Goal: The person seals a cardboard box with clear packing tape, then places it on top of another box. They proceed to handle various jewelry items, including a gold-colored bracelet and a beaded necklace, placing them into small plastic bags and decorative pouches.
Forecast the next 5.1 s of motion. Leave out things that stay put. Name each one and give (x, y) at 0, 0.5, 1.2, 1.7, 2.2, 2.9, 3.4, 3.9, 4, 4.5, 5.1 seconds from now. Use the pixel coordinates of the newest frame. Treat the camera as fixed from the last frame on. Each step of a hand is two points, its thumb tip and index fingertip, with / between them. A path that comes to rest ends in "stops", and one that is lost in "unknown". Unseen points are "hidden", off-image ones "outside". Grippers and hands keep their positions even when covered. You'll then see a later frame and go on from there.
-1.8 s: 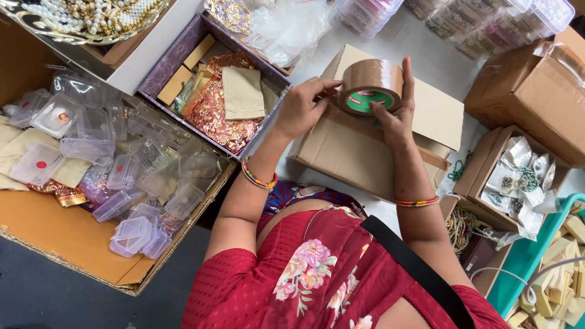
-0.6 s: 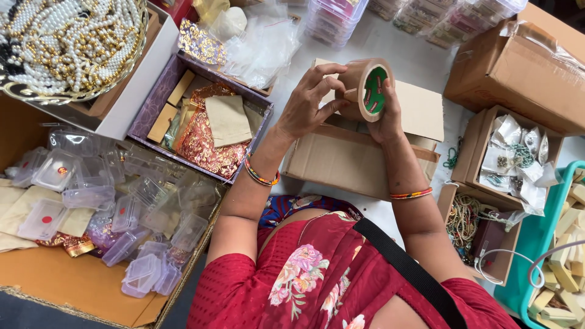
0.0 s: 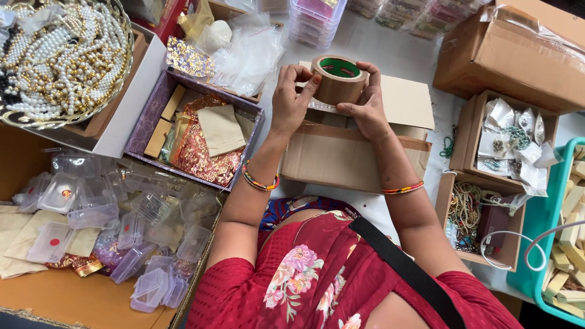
brown packing tape roll: (337, 80) (334, 86) (339, 89) (334, 94) (324, 102) (329, 102) (341, 100) (331, 114) stops
left hand: (318, 78)/(309, 76) (324, 85)/(292, 50) (309, 86)/(307, 87) (285, 88)/(285, 91) (281, 88)/(277, 89) (271, 99)/(261, 88) (276, 99)/(266, 86) (279, 104)/(278, 97) (280, 104)/(274, 95) (287, 111)/(278, 109) (319, 147)/(292, 101)
right hand: (339, 107)/(359, 62) (361, 122)/(369, 53) (347, 109)/(359, 63) (339, 116)/(350, 78) (330, 115)/(341, 83) (340, 122)/(340, 86) (357, 115)/(353, 77) (342, 129)/(337, 91) stops

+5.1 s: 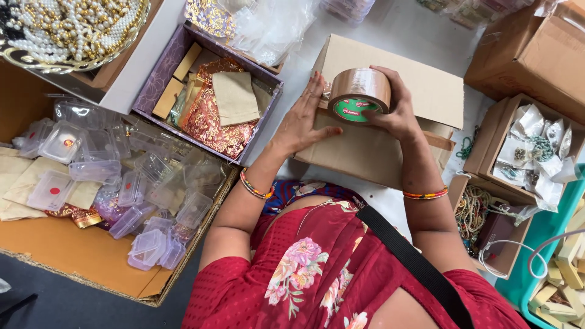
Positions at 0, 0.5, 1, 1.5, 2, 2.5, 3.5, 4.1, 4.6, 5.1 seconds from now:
brown packing tape roll: (359, 96) (353, 98) (355, 90) (406, 95) (439, 111) (424, 117) (428, 119) (428, 117) (425, 115) (468, 132)
left hand: (341, 131)/(319, 76) (337, 135)/(324, 84) (338, 130)/(323, 77) (340, 130)/(329, 81) (341, 131)/(332, 81) (362, 130)/(350, 76) (368, 90)/(360, 92) (368, 86)/(365, 85) (399, 92)/(401, 64) (397, 103)/(398, 73)
right hand: (366, 115)/(372, 70) (355, 119)/(367, 73) (353, 105)/(342, 58) (412, 116)/(428, 78) (439, 125)/(463, 80) (425, 122)/(444, 103) (427, 118)/(448, 111) (425, 119)/(447, 109) (429, 127)/(447, 105) (469, 141)/(486, 120)

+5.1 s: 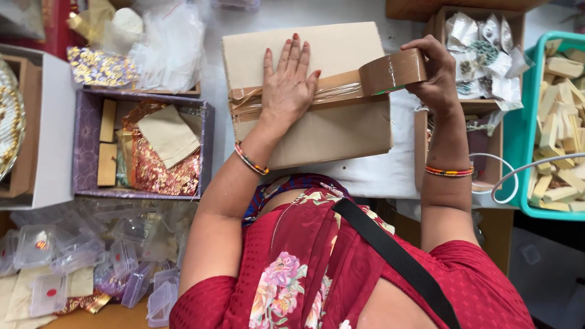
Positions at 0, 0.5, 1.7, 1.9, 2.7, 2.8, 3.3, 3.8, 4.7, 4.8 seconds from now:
brown packing tape roll: (393, 72) (424, 80) (435, 77) (430, 83) (396, 96) (395, 96) hidden hidden (389, 85) (389, 85)
light tan cardboard box: (307, 96) (307, 96) (307, 96) (307, 96) (307, 96) (307, 96) (307, 96) (307, 96) (293, 90) (295, 88)
left hand: (317, 72)/(304, 42) (320, 75)/(308, 44) (372, 95)/(345, 68) (368, 97)/(352, 54) (375, 101)/(377, 71) (376, 94)/(376, 70) (385, 95)/(389, 61) (379, 89)/(384, 56) (245, 62)/(194, 51) (238, 64)/(198, 52)
right hand: (399, 80)/(404, 53) (434, 75)/(425, 55) (438, 60)/(426, 51) (430, 74)/(419, 58) (394, 84)/(389, 76) (394, 84)/(392, 78) (388, 91)/(387, 79) (383, 69)/(388, 39) (312, 70)/(323, 33) (314, 71)/(324, 33)

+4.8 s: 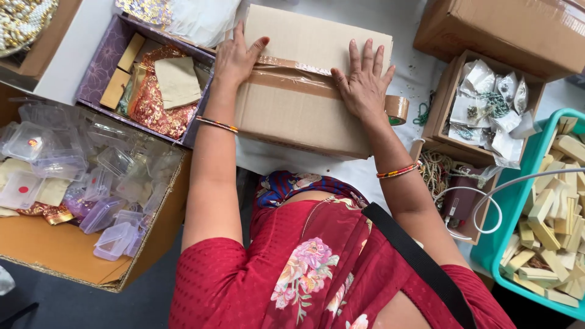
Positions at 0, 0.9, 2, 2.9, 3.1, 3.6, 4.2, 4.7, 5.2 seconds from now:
brown packing tape roll: (395, 110) (395, 110) (393, 109) (400, 106) (397, 112) (392, 115) (397, 111) (394, 119) (394, 129)
left hand: (268, 40)/(236, 19) (284, 30)/outside (386, 80)/(388, 68) (395, 86)/(387, 80) (393, 86)/(387, 81) (396, 87)/(390, 84) (396, 90)/(390, 88) stops
right hand: (333, 71)/(354, 42) (340, 69)/(352, 43) (402, 90)/(403, 82) (394, 94)/(398, 86) (388, 98)/(387, 89) (394, 102)/(395, 99) (401, 100)/(401, 99) (396, 100)/(395, 94) (398, 106)/(398, 102)

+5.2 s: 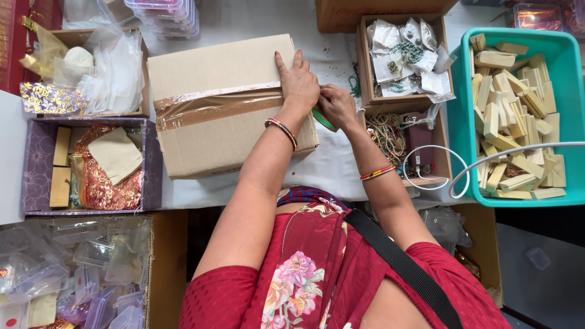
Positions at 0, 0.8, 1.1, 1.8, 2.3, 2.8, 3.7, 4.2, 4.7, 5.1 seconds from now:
left hand: (313, 81)/(308, 81) (313, 83)/(308, 79) (315, 82)/(309, 80) (314, 81)/(309, 79) (333, 86)/(330, 84) (329, 93)/(321, 93) (322, 93)/(320, 82) (308, 93)/(305, 73) (314, 102)/(310, 74) (309, 96)/(313, 72)
right hand: (317, 95)/(317, 91) (315, 92)/(315, 87) (312, 90)/(310, 86) (313, 86)/(316, 86) (326, 78)/(329, 72) unknown

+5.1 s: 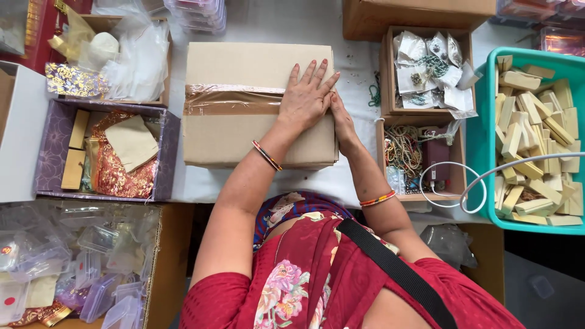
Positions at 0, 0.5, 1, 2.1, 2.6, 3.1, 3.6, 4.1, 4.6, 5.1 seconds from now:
light tan cardboard box: (261, 103) (261, 103) (271, 108) (269, 118) (275, 112) (275, 112) (275, 112) (275, 112) (275, 112) (274, 126)
left hand: (332, 94)/(338, 70) (324, 85)/(323, 52) (219, 87)/(192, 71) (185, 81)/(196, 78) (165, 55)/(163, 48) (162, 69)/(174, 48) (162, 75)/(177, 55) (90, 84)/(127, 37) (132, 85)/(161, 57) (180, 92)/(200, 81)
right hand: (335, 94)/(331, 86) (333, 65)/(340, 52) (328, 66)/(348, 56) (349, 73)/(325, 78) (357, 65)/(348, 71) (375, 58)/(366, 47) (384, 75)/(369, 65) (441, 81)/(397, 41) (411, 86)/(376, 64) (359, 84)/(330, 88)

